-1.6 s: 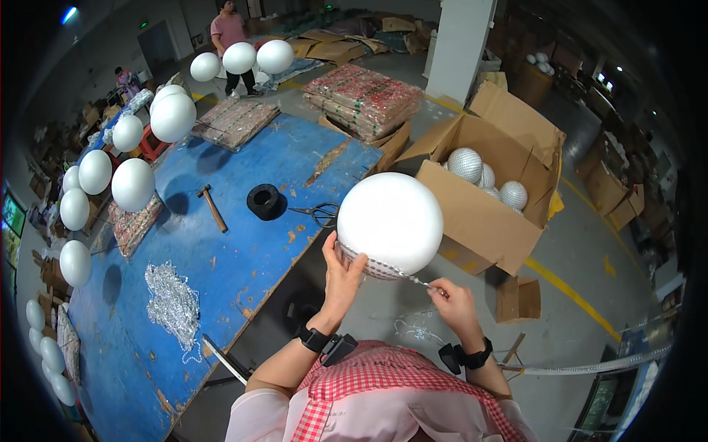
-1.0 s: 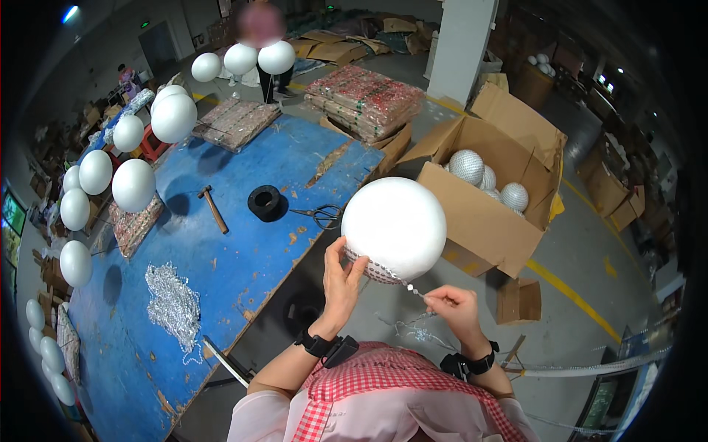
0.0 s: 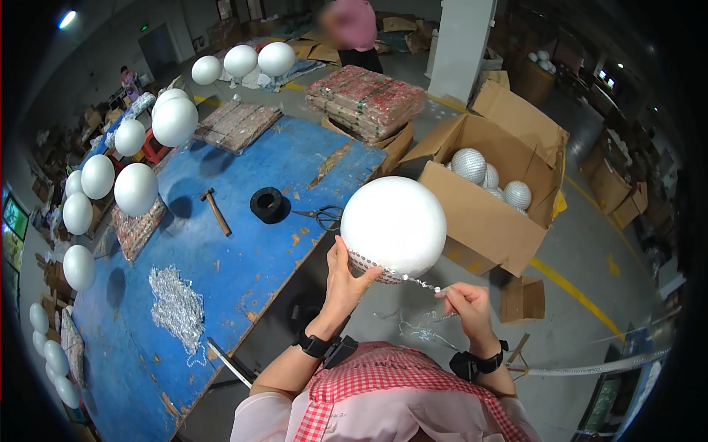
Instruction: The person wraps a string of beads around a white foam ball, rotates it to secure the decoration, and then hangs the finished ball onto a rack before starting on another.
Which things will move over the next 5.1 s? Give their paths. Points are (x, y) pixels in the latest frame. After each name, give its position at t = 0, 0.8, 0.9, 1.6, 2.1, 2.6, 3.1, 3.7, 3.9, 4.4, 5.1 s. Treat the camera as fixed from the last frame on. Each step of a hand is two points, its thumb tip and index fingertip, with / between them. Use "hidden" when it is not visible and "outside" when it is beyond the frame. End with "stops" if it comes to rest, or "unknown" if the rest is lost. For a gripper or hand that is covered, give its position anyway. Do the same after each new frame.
left hand: (380, 269)/(337, 234) (373, 262)/(336, 235) (371, 261)/(331, 235) (398, 281)/(346, 241) (405, 285)/(364, 249) unknown
right hand: (445, 294)/(438, 301) (442, 283)/(443, 278) (438, 283)/(438, 281) (426, 298)/(423, 295) (413, 287)/(400, 289) (423, 286)/(414, 292) (427, 290)/(422, 287) (429, 284)/(430, 282) (431, 278)/(432, 277) (441, 281)/(437, 284) (429, 274)/(429, 277)

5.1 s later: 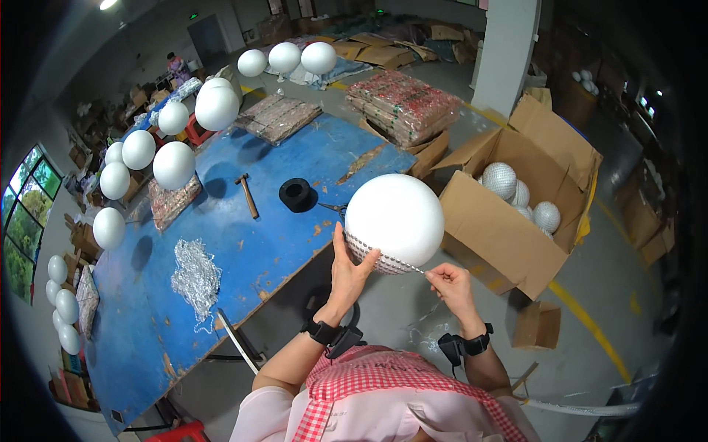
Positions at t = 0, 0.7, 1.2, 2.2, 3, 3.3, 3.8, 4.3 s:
large white foam ball: (394, 223) (397, 227) (399, 228) (404, 231) (404, 231) (410, 233) stops
silver bead string: (403, 265) (415, 271) (410, 269) (414, 272) (414, 274) (417, 278) (410, 281) (409, 282)
right hand: (428, 275)/(429, 278) (451, 292)/(445, 293) (444, 294)/(445, 288) (435, 294)/(434, 295) (435, 290)/(436, 290) (432, 294)/(428, 299) (428, 307)/(428, 301) (431, 292)/(431, 289)

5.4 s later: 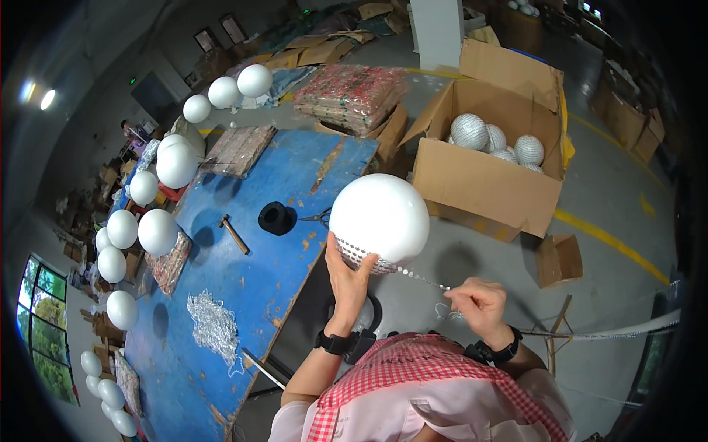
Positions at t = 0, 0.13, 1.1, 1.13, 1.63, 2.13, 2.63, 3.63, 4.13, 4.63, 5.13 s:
silver bead string: (403, 271) (409, 272) (402, 267) (402, 267) (397, 267) (399, 271) (396, 270) (396, 272) (395, 268) (390, 267) (385, 264)
left hand: (373, 257)/(329, 236) (375, 257)/(328, 235) (367, 254)/(325, 237) (366, 254)/(325, 237) (354, 249)/(327, 238) (366, 261)/(327, 239) (360, 256)/(329, 239) (355, 255)/(329, 240) (341, 251)/(324, 243) (347, 258)/(325, 241) (337, 253)/(318, 240)
right hand: (450, 296)/(449, 291) (458, 286)/(457, 276) (449, 282)/(452, 278) (448, 281)/(451, 278) (425, 277)/(429, 278) (417, 291)/(418, 293) (424, 284)/(424, 283) (432, 301)/(427, 296) (433, 281)/(434, 277) (419, 277)/(413, 277) (421, 275)/(415, 269)

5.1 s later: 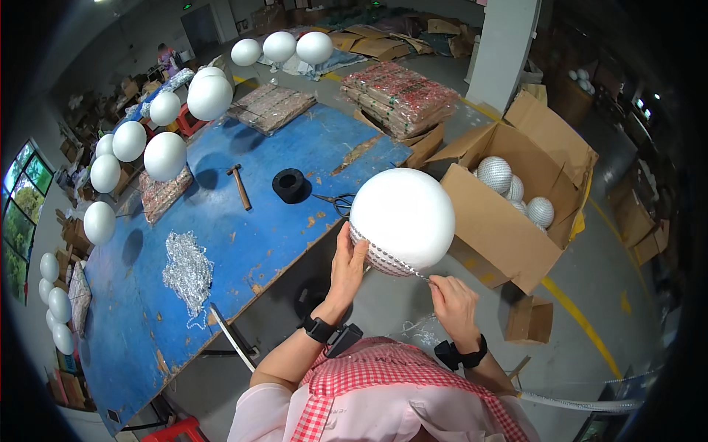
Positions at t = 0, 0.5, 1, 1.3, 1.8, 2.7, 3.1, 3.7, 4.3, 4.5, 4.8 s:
left hand: (366, 241)/(346, 222) (380, 249)/(344, 221) (368, 243)/(341, 219) (373, 245)/(342, 219) (372, 242)/(343, 222) (392, 264)/(343, 216) (394, 262)/(342, 217) (376, 245)/(336, 222) (377, 242)/(339, 219) (373, 238)/(337, 218) (364, 233)/(337, 218)
right hand: (436, 288)/(434, 281) (451, 290)/(443, 295) (442, 286)/(443, 281) (434, 293)/(430, 291) (443, 292)/(443, 287) (422, 292)/(417, 296) (426, 287)/(425, 290) (433, 276)/(431, 273) (458, 297)/(454, 296) (456, 288)/(454, 281) (450, 276)/(447, 270)

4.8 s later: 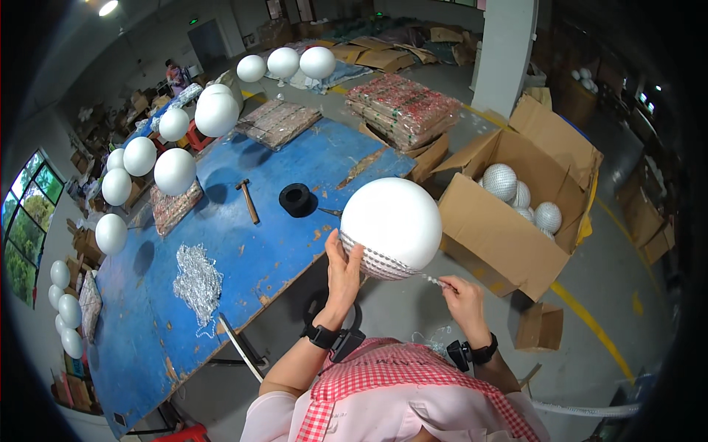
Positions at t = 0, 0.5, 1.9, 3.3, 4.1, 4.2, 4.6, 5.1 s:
large white foam ball: (391, 229) (390, 229) (393, 231) (401, 236) (403, 237) (402, 237) (401, 237) (406, 240)
silver bead string: (414, 272) (414, 275) (417, 269) (415, 274) (414, 278) (414, 280) (414, 282) (411, 288)
left hand: (360, 245)/(335, 231) (369, 250)/(338, 234) (368, 245)/(341, 232) (382, 252)/(348, 226) (377, 246)/(347, 230) (380, 251)/(348, 229) (385, 251)/(349, 231) (381, 252)/(358, 235)
right hand: (447, 285)/(444, 279) (454, 300)/(451, 299) (449, 290)/(449, 283) (435, 292)/(433, 295) (431, 300)/(430, 301) (430, 303)/(428, 305) (443, 310)/(440, 307) (432, 303)/(428, 306)

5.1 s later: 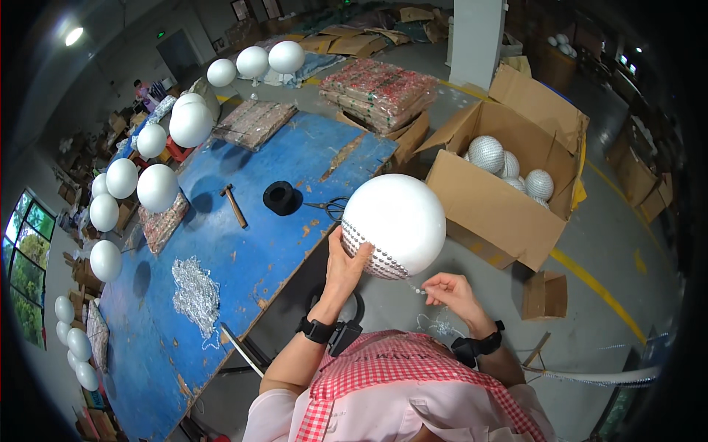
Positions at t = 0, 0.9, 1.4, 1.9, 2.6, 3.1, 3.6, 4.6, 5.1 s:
left hand: (368, 242)/(344, 227) (376, 244)/(340, 223) (384, 260)/(341, 225) (397, 266)/(339, 228) (397, 265)/(343, 227) (388, 256)/(335, 224) (385, 263)/(341, 226) (375, 252)/(337, 225) (367, 246)/(336, 224)
right hand: (429, 288)/(425, 291) (440, 291)/(440, 285) (435, 285)/(434, 282) (420, 275)/(413, 272) (420, 278)/(414, 278) (427, 279)/(424, 276) (436, 284)/(430, 291) (435, 291)/(430, 298) (431, 296)/(424, 306)

